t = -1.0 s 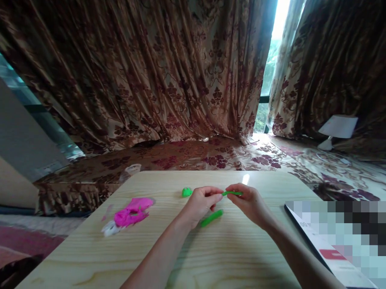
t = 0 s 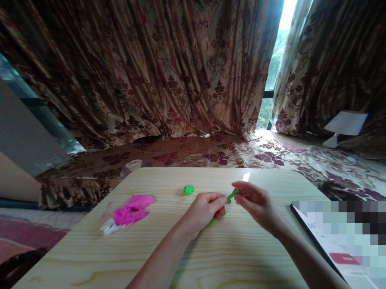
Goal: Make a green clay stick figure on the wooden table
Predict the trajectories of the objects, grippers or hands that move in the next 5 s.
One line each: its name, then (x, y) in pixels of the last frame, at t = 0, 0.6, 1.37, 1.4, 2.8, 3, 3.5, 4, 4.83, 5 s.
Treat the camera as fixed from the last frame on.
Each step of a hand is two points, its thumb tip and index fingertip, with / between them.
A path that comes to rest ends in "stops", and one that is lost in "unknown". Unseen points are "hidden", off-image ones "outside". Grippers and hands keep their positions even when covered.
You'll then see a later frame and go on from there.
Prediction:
thin green clay strip: (232, 195) (230, 193) (228, 200) (228, 200) (228, 187) (228, 190) (227, 191) stops
thick green clay roll (figure body): (212, 222) (212, 222) (212, 222) (212, 222) (232, 203) (232, 203) (231, 203) (227, 200) stops
left hand: (226, 198)/(227, 211) (226, 195)/(229, 211) (227, 201)/(228, 196) (227, 200)/(227, 195) (233, 202)/(234, 195) (235, 204)/(234, 195) (234, 202)/(233, 188) (230, 197)/(231, 194) (228, 195)/(228, 189) (230, 197)/(232, 192)
right hand: (235, 196)/(232, 188) (238, 191)/(232, 189) (231, 204)/(226, 198) (231, 204)/(225, 198) (236, 193)/(234, 189) (238, 194)/(236, 186) (239, 193)/(236, 184) (234, 196)/(231, 190) stops

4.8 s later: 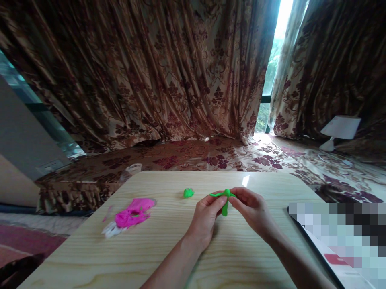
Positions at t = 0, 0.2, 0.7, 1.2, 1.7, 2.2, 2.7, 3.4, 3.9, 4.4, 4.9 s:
right hand: (230, 199)/(228, 194) (230, 199)/(229, 195) (231, 199)/(230, 193) (236, 193)/(230, 192) (235, 194)/(229, 193) (232, 197)/(228, 195) (234, 195)/(230, 195) (232, 199)/(231, 193) (238, 193)/(232, 186) (233, 199)/(229, 195) (233, 198)/(229, 192)

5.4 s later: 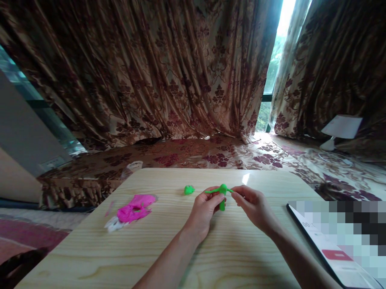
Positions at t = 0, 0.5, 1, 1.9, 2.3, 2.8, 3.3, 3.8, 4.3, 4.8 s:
thin green clay strip: (223, 189) (228, 191) (230, 191) (224, 194) (220, 190) (221, 189) (225, 194) (229, 193) (230, 193) (226, 214)
thick green clay roll (figure body): (223, 198) (230, 200) (231, 200) (228, 204) (222, 198) (223, 199) (227, 202) (230, 201) (230, 203) (227, 223)
left hand: (224, 194)/(222, 189) (228, 197)/(227, 191) (225, 194)/(227, 191) (229, 198)/(226, 188) (223, 195)/(223, 187) (224, 195)/(225, 188) (228, 198)/(227, 191) (222, 193)/(225, 199) (213, 196)/(210, 188) (226, 248)/(229, 240)
right hand: (233, 193)/(229, 193) (233, 195)/(228, 194) (234, 193)/(230, 192) (237, 190)/(228, 189) (238, 188)/(231, 188) (233, 196)/(229, 197) (232, 196)/(228, 194) (234, 193)/(232, 196) (236, 191)/(232, 198) (229, 208)/(233, 221)

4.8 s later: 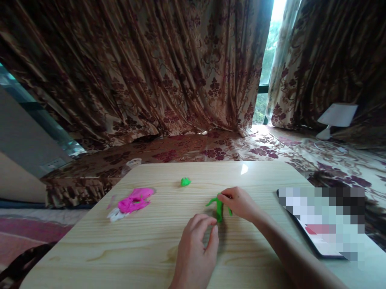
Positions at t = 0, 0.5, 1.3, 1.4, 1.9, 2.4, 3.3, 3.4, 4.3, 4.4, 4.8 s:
green clay lump: (185, 181) (185, 181) (196, 176) (209, 176) (216, 186) (212, 189) (212, 186) (213, 188) (214, 192) (214, 190) (204, 183)
left hand: (215, 229)/(219, 223) (221, 233)/(225, 221) (198, 180)/(199, 175) (210, 180)/(213, 176) (216, 184)/(220, 180) (214, 184)/(217, 187) (213, 184)/(214, 184) (212, 183)/(216, 184) (215, 185)/(217, 185) (215, 185)/(216, 184) (204, 177)/(206, 177)
right hand: (221, 196)/(225, 207) (225, 191)/(219, 191) (226, 186)/(222, 178) (223, 188)/(220, 173) (217, 192)/(213, 181) (216, 190)/(211, 189) (217, 189)/(212, 184) (217, 188)/(212, 187) (219, 185)/(216, 188) (222, 183)/(219, 185) (233, 172)/(232, 171)

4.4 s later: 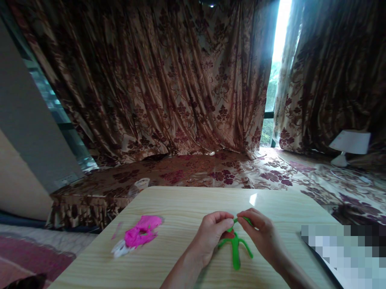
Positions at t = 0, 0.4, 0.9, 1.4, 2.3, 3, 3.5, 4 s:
green clay lump: (231, 226) (220, 216) (230, 222) (237, 221) (235, 222) (235, 218) (221, 211) (228, 222)
left hand: (234, 221)/(234, 220) (221, 210)/(222, 210) (231, 216)/(230, 212) (235, 220)/(231, 217) (234, 220)/(233, 221) (232, 219)/(230, 214) (221, 209)/(220, 208) (230, 216)/(231, 212)
right hand: (241, 219)/(237, 221) (253, 207)/(251, 205) (251, 208)/(246, 207) (243, 216)/(244, 214) (238, 220)/(239, 217) (243, 215)/(242, 215) (262, 203)/(259, 201) (257, 204)/(256, 202)

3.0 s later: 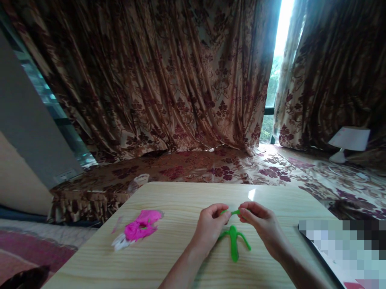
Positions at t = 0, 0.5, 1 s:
green clay lump: (233, 213) (220, 206) (227, 217)
left hand: (230, 213)/(229, 209) (219, 204)/(219, 203) (229, 210)/(229, 207)
right hand: (241, 209)/(240, 210) (260, 198)/(258, 196) (255, 199)/(254, 197)

